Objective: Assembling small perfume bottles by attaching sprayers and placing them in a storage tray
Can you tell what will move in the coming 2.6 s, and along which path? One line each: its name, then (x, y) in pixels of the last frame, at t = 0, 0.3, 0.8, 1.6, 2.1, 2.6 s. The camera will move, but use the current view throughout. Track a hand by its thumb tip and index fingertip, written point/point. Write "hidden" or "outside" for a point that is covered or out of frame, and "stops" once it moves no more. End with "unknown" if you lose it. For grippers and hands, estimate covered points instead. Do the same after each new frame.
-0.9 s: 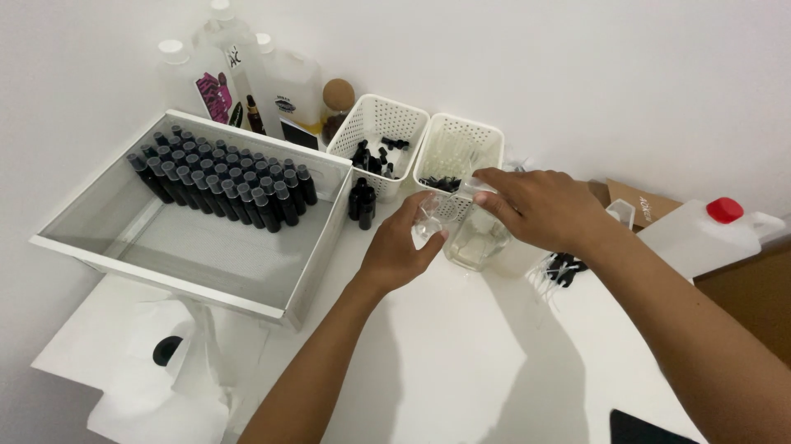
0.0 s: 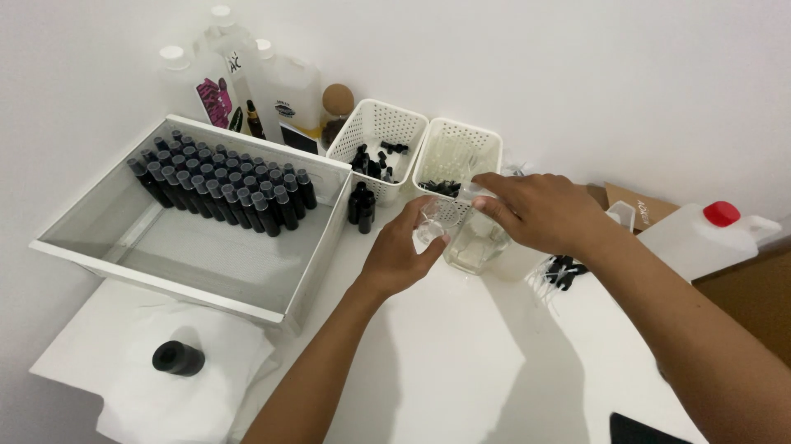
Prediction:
small clear glass beaker: (430, 228) (431, 228) (432, 225) (419, 218) (414, 235) (428, 222)
translucent plastic graduated cylinder: (480, 192) (479, 192) (464, 201) (489, 225) (521, 292) (521, 288)
left hand: (444, 239)/(431, 201) (444, 242)/(430, 202) (448, 236)/(434, 194) (435, 234)/(428, 190) (428, 249)/(414, 213) (440, 238)/(428, 202)
right hand: (482, 197)/(478, 188) (483, 198)/(477, 189) (470, 209)/(468, 196) (487, 238)/(492, 223) (537, 283)/(546, 275) (546, 275)/(561, 238)

